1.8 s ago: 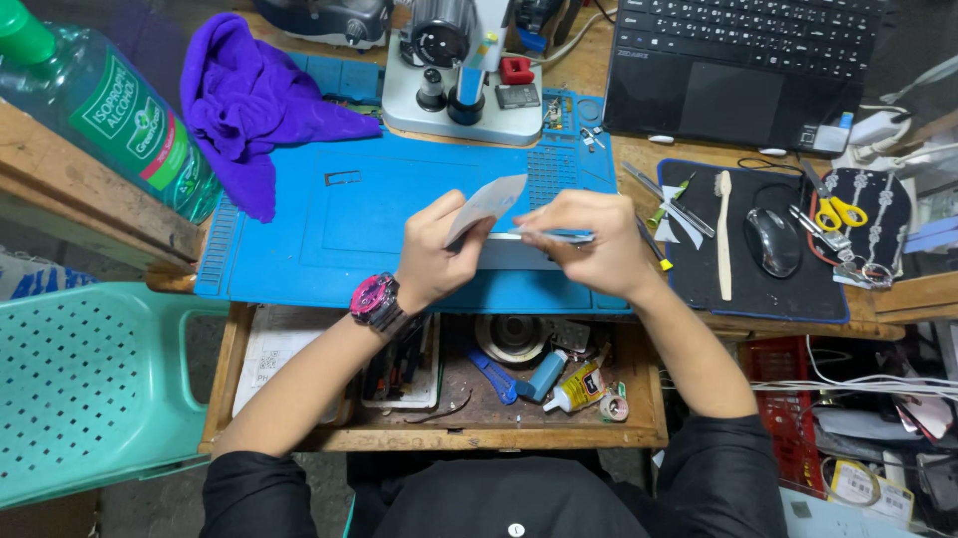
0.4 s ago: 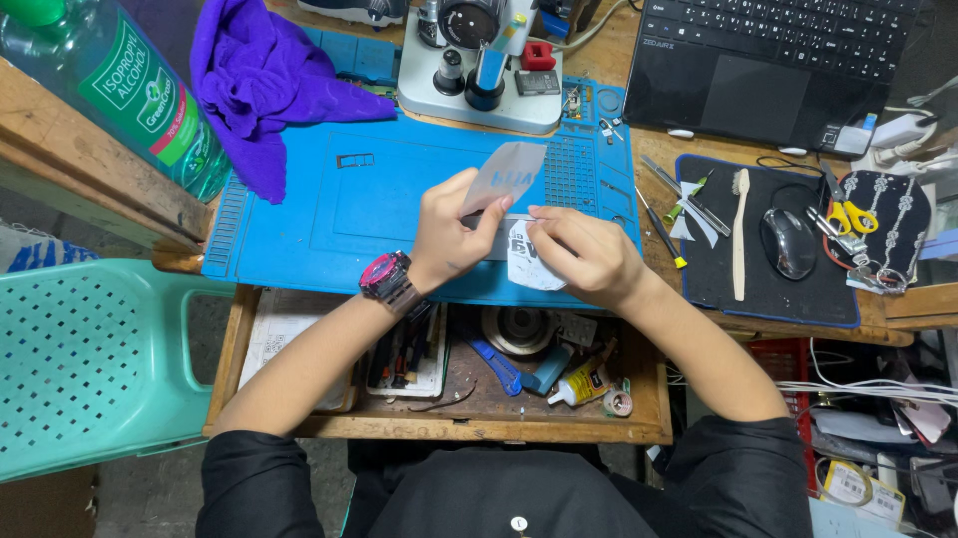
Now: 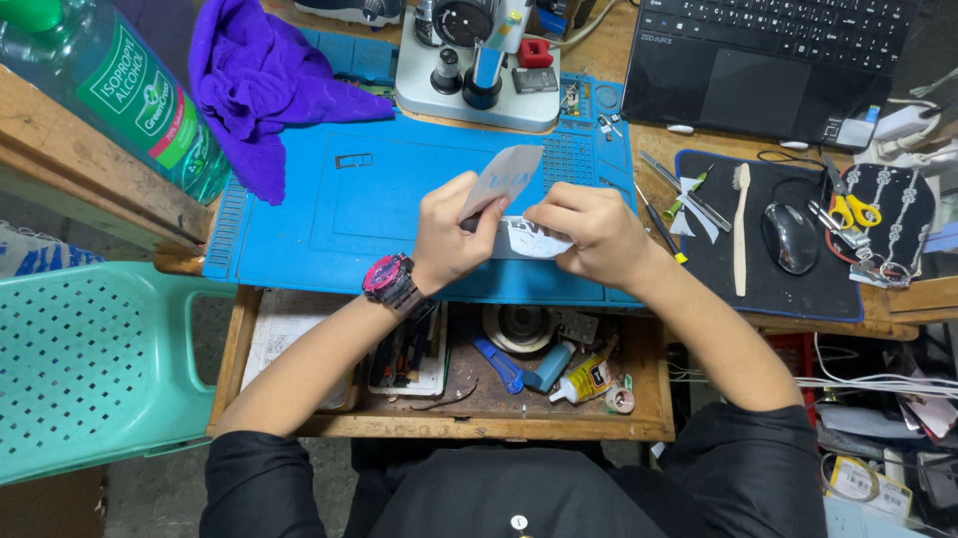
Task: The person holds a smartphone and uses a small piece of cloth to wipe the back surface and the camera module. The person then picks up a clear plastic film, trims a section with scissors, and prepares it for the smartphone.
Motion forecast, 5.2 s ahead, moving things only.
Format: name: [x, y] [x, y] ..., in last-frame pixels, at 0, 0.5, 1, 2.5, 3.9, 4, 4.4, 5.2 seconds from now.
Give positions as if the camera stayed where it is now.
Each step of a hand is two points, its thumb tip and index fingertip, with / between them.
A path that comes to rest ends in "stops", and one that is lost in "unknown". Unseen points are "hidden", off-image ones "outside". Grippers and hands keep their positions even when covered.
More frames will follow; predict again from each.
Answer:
white smartphone: [503, 244] [515, 246] [508, 246] [546, 261] [565, 229] [557, 245] [530, 270] [525, 282]
translucent plastic piece with blue lettering: [503, 178] [505, 176] [500, 173] [575, 126] [422, 177] stops
rounded plastic piece printed 'Priva': [534, 238] [527, 217] [528, 236] [575, 234] [642, 220] [634, 238] [611, 264] [603, 275]
left hand: [502, 200]/[505, 191] [500, 201]/[505, 190] [497, 195]/[500, 192] [535, 163]/[537, 133] [526, 209]/[511, 169] [547, 224]/[550, 174] [541, 230]/[564, 182] [541, 242]/[561, 212]
right hand: [558, 239]/[529, 218] [555, 220]/[526, 206] [557, 238]/[539, 221] [565, 222]/[562, 218] [608, 215]/[620, 212] [598, 232]/[615, 227] [575, 264]/[570, 259] [573, 272]/[573, 275]

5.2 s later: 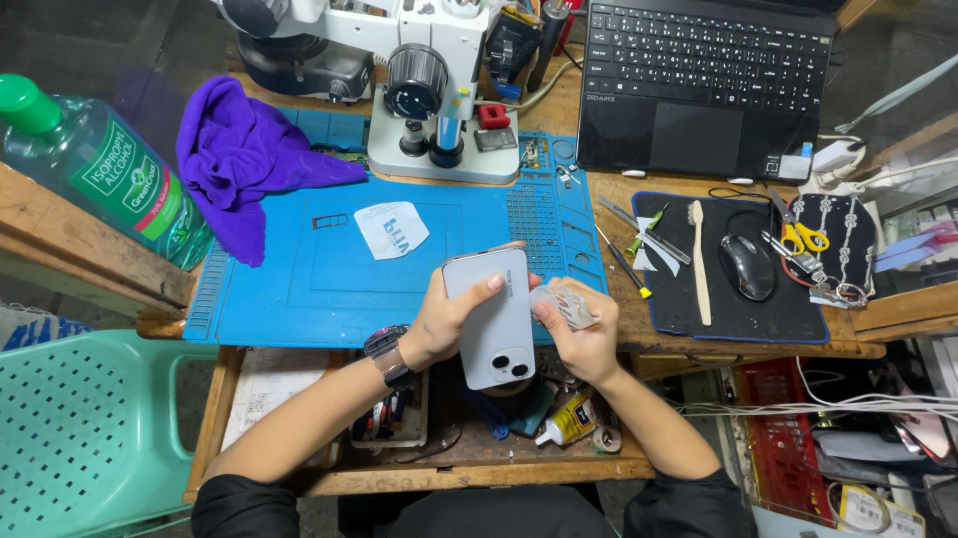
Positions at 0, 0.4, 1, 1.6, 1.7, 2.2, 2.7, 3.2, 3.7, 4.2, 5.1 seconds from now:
left hand: [501, 278]/[521, 250] [504, 286]/[515, 276] [506, 294]/[508, 286] [507, 295]/[509, 288] [509, 296]/[509, 287] [508, 296]/[509, 285] [501, 289]/[505, 281] [498, 287]/[503, 280] [503, 295]/[503, 287] [497, 289]/[503, 286] [492, 282]/[501, 275]
right hand: [537, 304]/[537, 307] [534, 303]/[537, 310] [529, 296]/[531, 305] [528, 298]/[531, 313] [529, 298]/[532, 316] [529, 296]/[533, 315] [528, 294]/[529, 308] [527, 305]/[526, 314] [526, 301]/[531, 320] [524, 309]/[528, 329] [522, 321]/[531, 337]

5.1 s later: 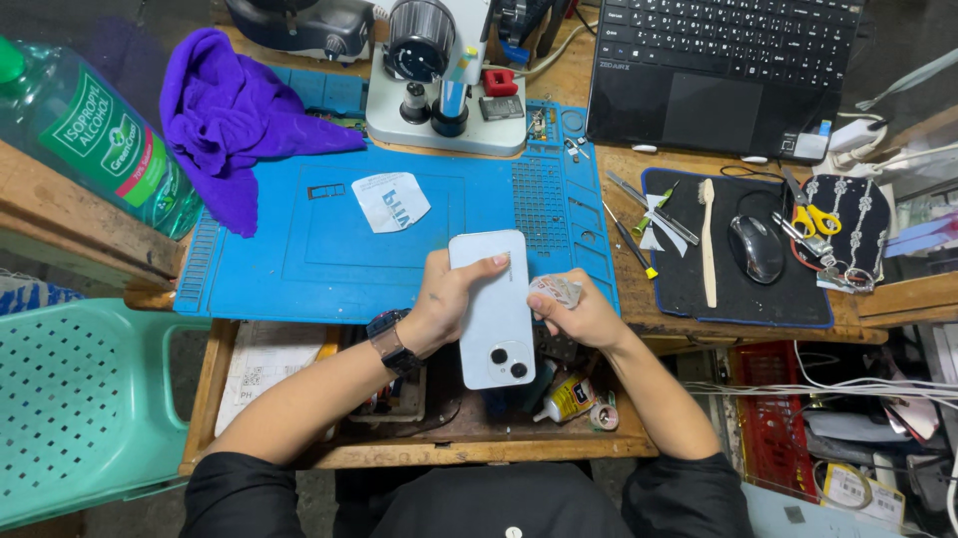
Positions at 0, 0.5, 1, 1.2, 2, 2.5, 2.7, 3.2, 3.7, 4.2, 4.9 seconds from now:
white smartphone: [493, 309] [493, 310] [493, 304] [494, 314] [488, 415] [487, 426] [487, 415] [489, 317] stops
rounded plastic piece printed 'Priva': [555, 290] [552, 292] [556, 287] [569, 297] [559, 399] [552, 425] [552, 414] [553, 319] [550, 315] [551, 306] [547, 289]
left hand: [499, 259]/[508, 252] [500, 254]/[507, 249] [501, 251]/[508, 244] [498, 262]/[510, 257] [491, 362]/[514, 349] [495, 430]/[513, 405] [494, 408]/[514, 398] [501, 306]/[520, 304] [504, 316]/[516, 308] [505, 322]/[518, 307] [505, 318]/[515, 298]
right hand: [528, 300]/[536, 317] [526, 304]/[537, 321] [528, 299]/[536, 312] [549, 304]/[545, 311] [547, 411]/[536, 403] [535, 433]/[529, 432] [531, 415]/[526, 416] [534, 307]/[530, 309] [528, 306]/[526, 312] [532, 300]/[530, 311] [531, 282]/[529, 289]

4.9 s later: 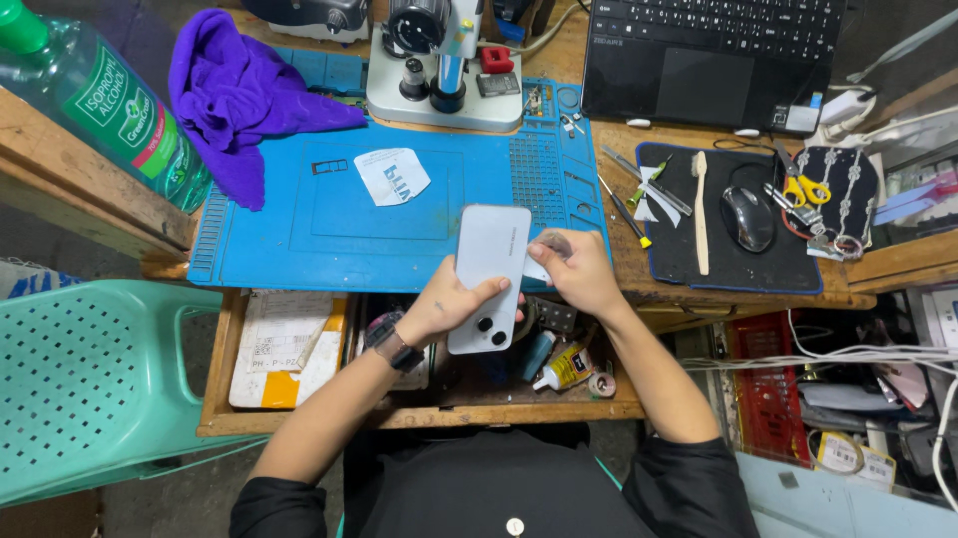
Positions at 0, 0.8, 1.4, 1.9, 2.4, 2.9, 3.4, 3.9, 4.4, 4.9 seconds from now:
rounded plastic piece printed 'Priva': [546, 254] [554, 261] [546, 276] [550, 273] [546, 272] [540, 266] [539, 271] [537, 266] [536, 259] [533, 256]
left hand: [505, 280]/[514, 263] [494, 273]/[512, 257] [438, 225]/[495, 215] [439, 231]/[494, 218] [435, 235]/[491, 217] [434, 238]/[488, 217] [435, 235]/[485, 215] stops
right hand: [530, 247]/[529, 255] [535, 264]/[532, 268] [526, 270]/[521, 277] [531, 262]/[526, 274] [527, 260]/[523, 275] [522, 255]/[521, 268] [522, 249]/[517, 270] [519, 247]/[514, 265] [519, 244]/[514, 265] [511, 238]/[513, 257]

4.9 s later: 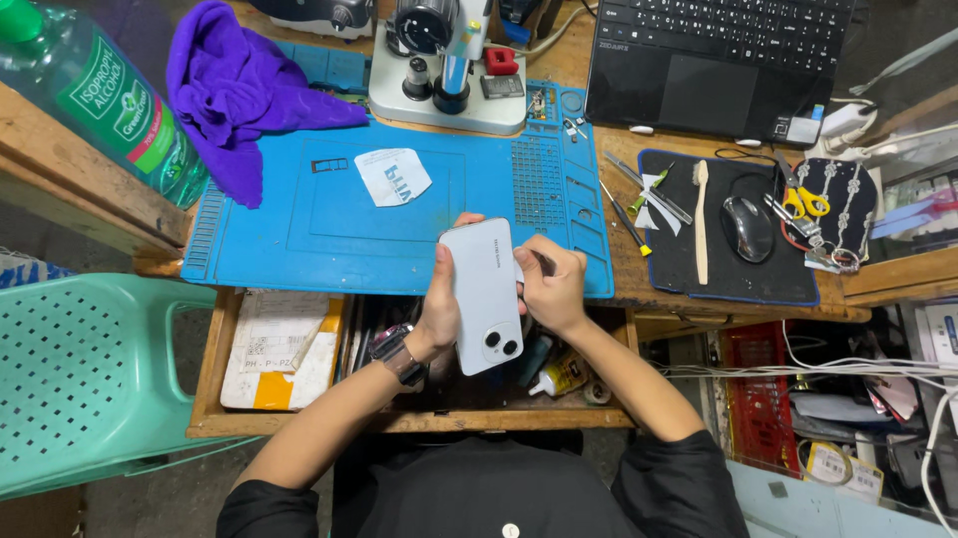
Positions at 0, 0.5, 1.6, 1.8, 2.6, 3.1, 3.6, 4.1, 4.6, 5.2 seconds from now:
white smartphone: [482, 294] [484, 291] [481, 291] [481, 291] [487, 318] [492, 320] [491, 319] [488, 321] [496, 317] [493, 313]
rounded plastic piece printed 'Priva': [536, 263] [537, 259] [533, 255] [533, 255] [554, 296] [553, 301] [560, 304] [553, 305] [557, 293] [544, 276]
left hand: [434, 242]/[485, 217] [438, 236]/[487, 212] [434, 235]/[480, 212] [436, 240]/[481, 212] [443, 257]/[499, 242] [449, 262]/[499, 246] [449, 253]/[505, 242] [444, 256]/[502, 244] [439, 255]/[500, 231] [441, 259]/[500, 234]
right hand: [515, 244]/[516, 263] [519, 243]/[515, 266] [516, 235]/[511, 257] [514, 236]/[511, 258] [534, 295]/[530, 304] [530, 296]/[529, 309] [547, 310]/[540, 307] [535, 301]/[531, 309] [541, 286]/[536, 303] [528, 270]/[528, 284]

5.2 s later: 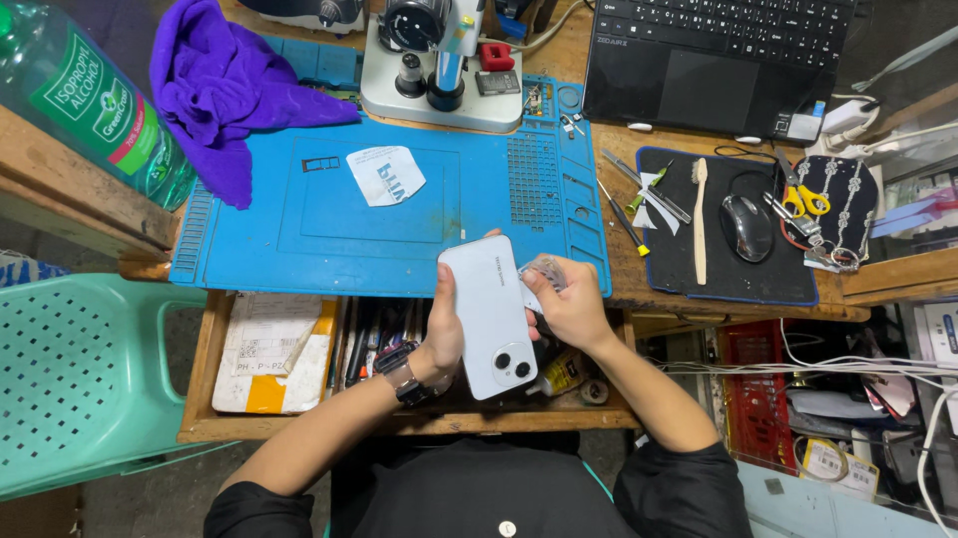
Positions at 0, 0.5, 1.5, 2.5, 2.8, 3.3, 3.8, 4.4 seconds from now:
white smartphone: [489, 317] [457, 298] [450, 287] [449, 290] [438, 282] [432, 287] stops
rounded plastic piece printed 'Priva': [540, 279] [524, 266] [495, 251] stops
small red Fuji fluid bottle: hidden hidden outside outside [636, 145] [600, 244] [542, 239] [533, 215]
left hand: [436, 262]/[495, 235] [407, 232]/[491, 246] [401, 223]/[475, 232] [402, 224]/[477, 235] [386, 226]/[465, 230] [376, 229]/[453, 232] [383, 237]/[457, 239] [383, 235]/[459, 240]
right hand: [524, 272]/[525, 286] [546, 249]/[528, 238] outside outside [679, 78]/[644, 92] [589, 246]/[620, 188] [532, 261]/[499, 244] [512, 239]/[493, 225]

